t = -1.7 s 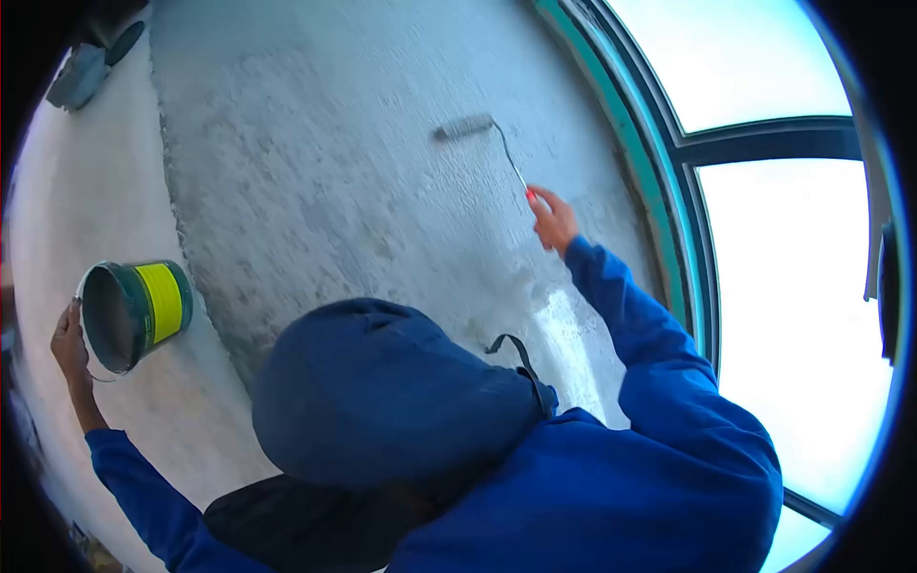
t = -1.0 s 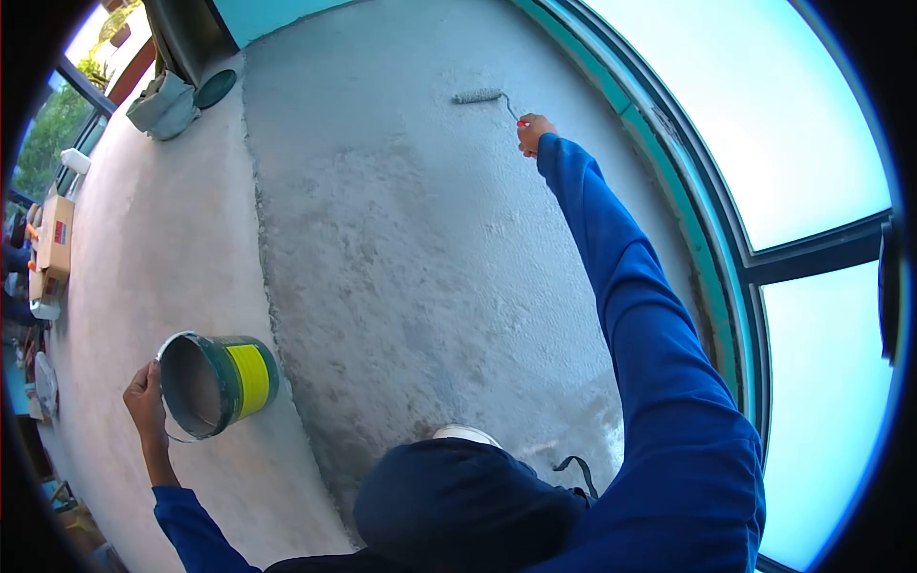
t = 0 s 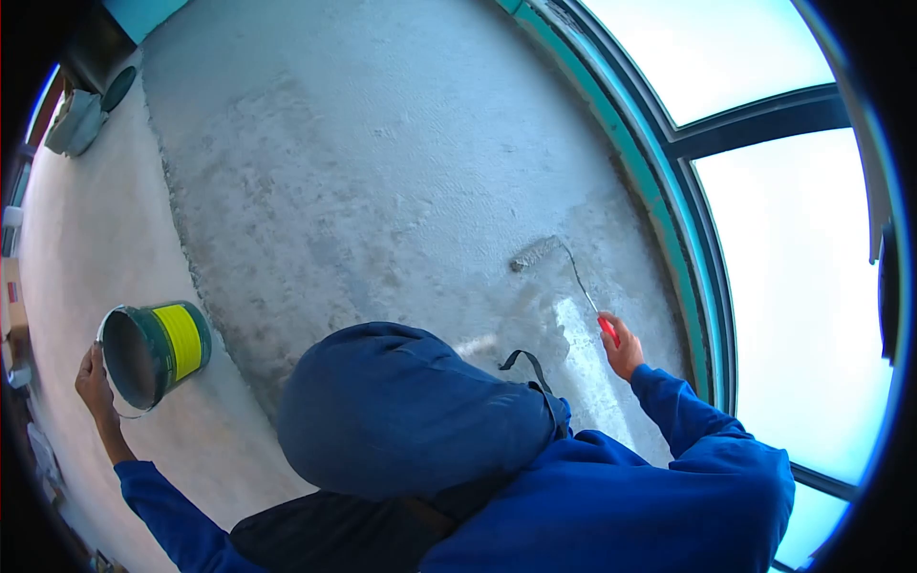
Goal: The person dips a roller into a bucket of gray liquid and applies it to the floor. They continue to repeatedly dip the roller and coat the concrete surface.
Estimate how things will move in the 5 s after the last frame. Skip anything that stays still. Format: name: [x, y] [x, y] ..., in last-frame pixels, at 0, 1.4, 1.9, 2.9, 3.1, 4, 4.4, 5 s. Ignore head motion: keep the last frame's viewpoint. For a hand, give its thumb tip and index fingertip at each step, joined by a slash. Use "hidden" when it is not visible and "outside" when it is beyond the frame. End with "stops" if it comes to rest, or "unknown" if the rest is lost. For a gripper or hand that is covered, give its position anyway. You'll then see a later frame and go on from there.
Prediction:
paint roller with red handle: [572, 268] [123, 255] [106, 373] [106, 409] [105, 404] [142, 390] [133, 378] [143, 375]
green bucket with yellow label: [153, 352] [141, 359] [138, 364] [130, 382] stops
left hand: [93, 345]/[94, 341] [94, 349]/[99, 356] [91, 360]/[94, 363] [90, 364]/[94, 368] stops
right hand: [602, 332]/[600, 312] [227, 237]/[202, 224] [131, 348]/[127, 342] [144, 425]/[118, 418] [155, 425]/[129, 415] [181, 394]/[185, 386] [191, 402]/[179, 379] [192, 396]/[191, 378]

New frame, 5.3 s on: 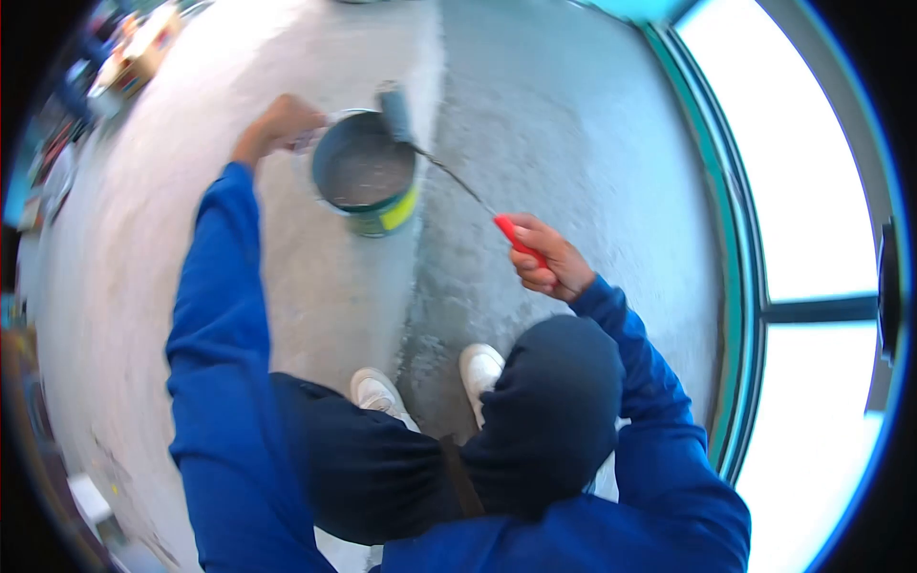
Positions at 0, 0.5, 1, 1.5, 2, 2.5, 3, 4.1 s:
paint roller with red handle: [451, 175] [600, 329] [588, 239] [571, 110] [571, 111] [593, 275] [599, 339] [586, 313]
green bucket with yellow label: [367, 172] [379, 173] [383, 173] [386, 160] [381, 161] [386, 173] stops
left hand: [327, 119]/[317, 133] [332, 114]/[327, 125] [337, 115]/[331, 127] [343, 109]/[335, 124] [337, 111]/[330, 124] [343, 114]/[334, 124] stops
right hand: [525, 231]/[504, 225] [603, 393]/[605, 376] [584, 292]/[591, 276] [570, 139]/[573, 132] [574, 141]/[576, 133] [598, 333]/[602, 315] [597, 396]/[604, 377] [587, 373]/[591, 356]

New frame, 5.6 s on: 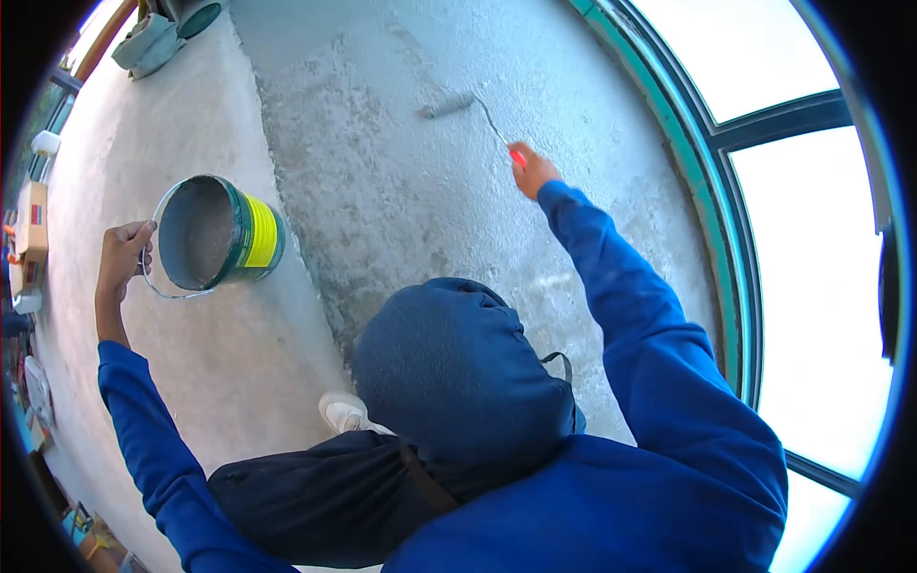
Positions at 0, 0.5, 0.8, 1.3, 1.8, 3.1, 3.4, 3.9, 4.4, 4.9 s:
paint roller with red handle: [486, 117] [581, 260] [550, 181] [532, 164] [509, 191] [213, 182] [199, 239] [179, 237] [180, 222] [207, 194]
green bucket with yellow label: [218, 233] [220, 234] [219, 233] [216, 231] [214, 232] [199, 249] [198, 253] [198, 249] [194, 254] [196, 244]
left hand: [151, 220]/[155, 234] [150, 220]/[155, 229] [151, 220]/[155, 232] [150, 219]/[153, 233] [150, 221]/[154, 233] [144, 231]/[151, 228] stops
right hand: [517, 167]/[513, 151] [608, 317]/[608, 295] [575, 239]/[573, 220] [560, 220]/[557, 202] [541, 249]/[538, 230] [322, 197]/[288, 173] [244, 224]/[230, 211] [255, 224]/[218, 209] [274, 209]/[231, 198] [289, 196]/[288, 186]

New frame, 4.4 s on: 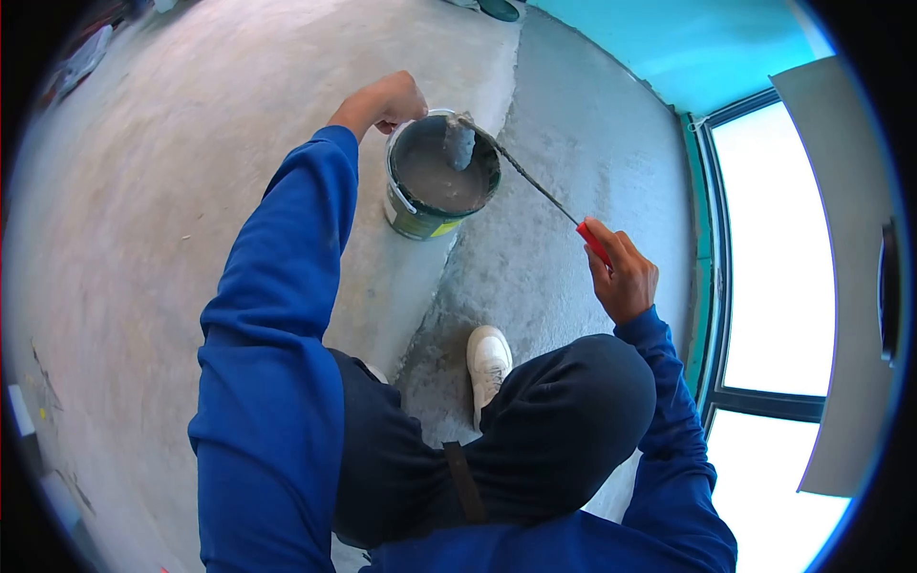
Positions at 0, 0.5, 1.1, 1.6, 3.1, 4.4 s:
paint roller with red handle: [516, 168] [527, 172] [526, 195] [536, 179] [594, 237] [619, 171]
green bucket with yellow label: [440, 176] [449, 173] [460, 169] [453, 169] [461, 170] [473, 167]
left hand: [422, 113]/[422, 118] [428, 113]/[425, 117] [440, 113]/[433, 116] [427, 111]/[424, 113] [432, 108]/[426, 114] [447, 108]/[441, 112]
right hand: [591, 249]/[593, 220] [582, 245]/[571, 233] [585, 235]/[559, 243] [588, 241]/[589, 216] [625, 305]/[601, 296] [618, 198]/[618, 192]

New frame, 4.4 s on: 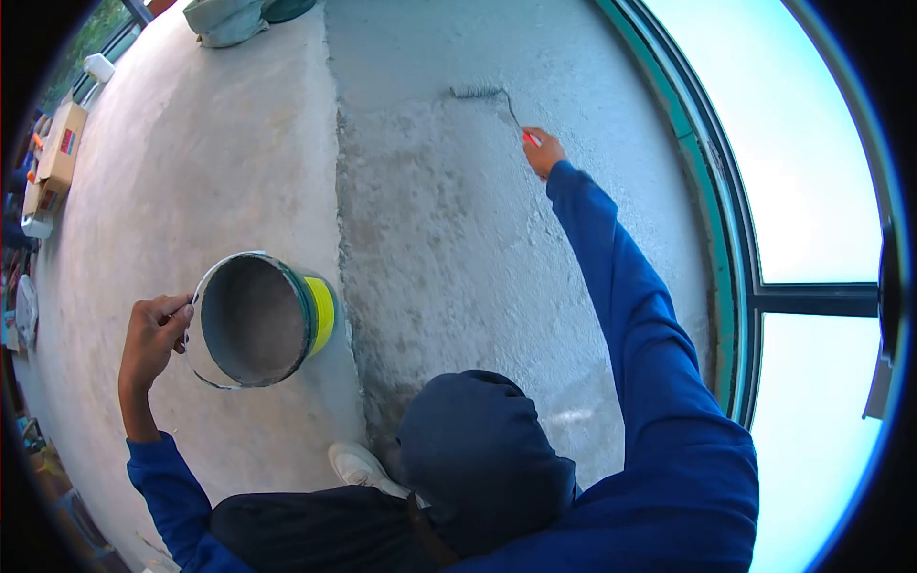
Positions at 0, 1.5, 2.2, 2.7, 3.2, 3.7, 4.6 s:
paint roller with red handle: [509, 106] [524, 72] [580, 244] [605, 417] [598, 267] [592, 193] [585, 309]
right hand: [526, 144]/[524, 132] [537, 101]/[533, 92] [601, 306]/[600, 287] [609, 475]/[615, 459] [608, 321]/[611, 304] [606, 240]/[608, 249] [597, 373]/[600, 365]

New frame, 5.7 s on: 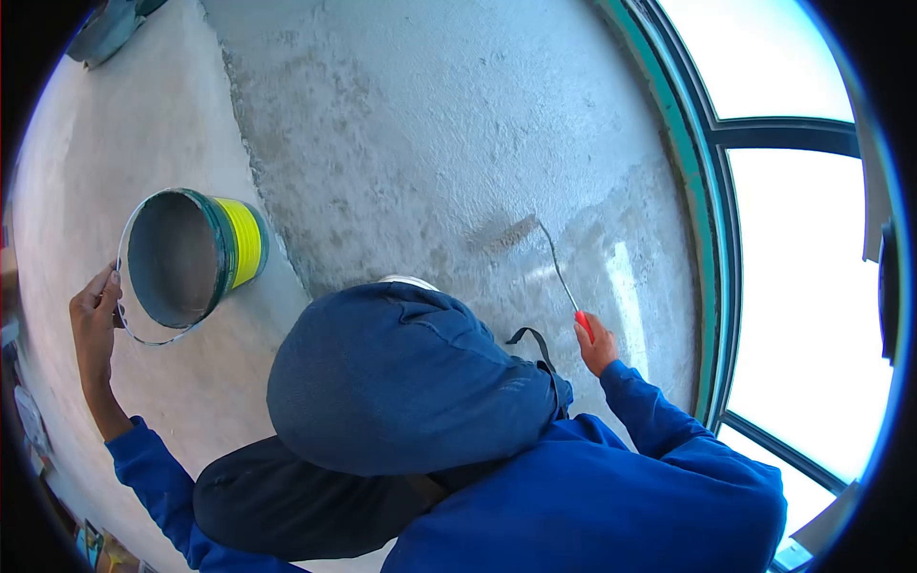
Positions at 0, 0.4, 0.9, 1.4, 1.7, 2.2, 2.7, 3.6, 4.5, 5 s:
paint roller with red handle: [553, 259] [469, 146] [405, 55] [476, 162] [404, 41] outside [423, 60] outside outside [419, 66]
green bucket with yellow label: [193, 255] [192, 256] [184, 258] [181, 256] [176, 253] stops
right hand: [575, 324]/[579, 312] [498, 206]/[502, 197] [430, 103]/[435, 108] [508, 231]/[511, 214] [422, 90]/[427, 82] [370, 4]/[375, 8] [459, 103]/[460, 95] [393, 19]/[398, 12] [347, 5]/outside [454, 120]/[448, 99]

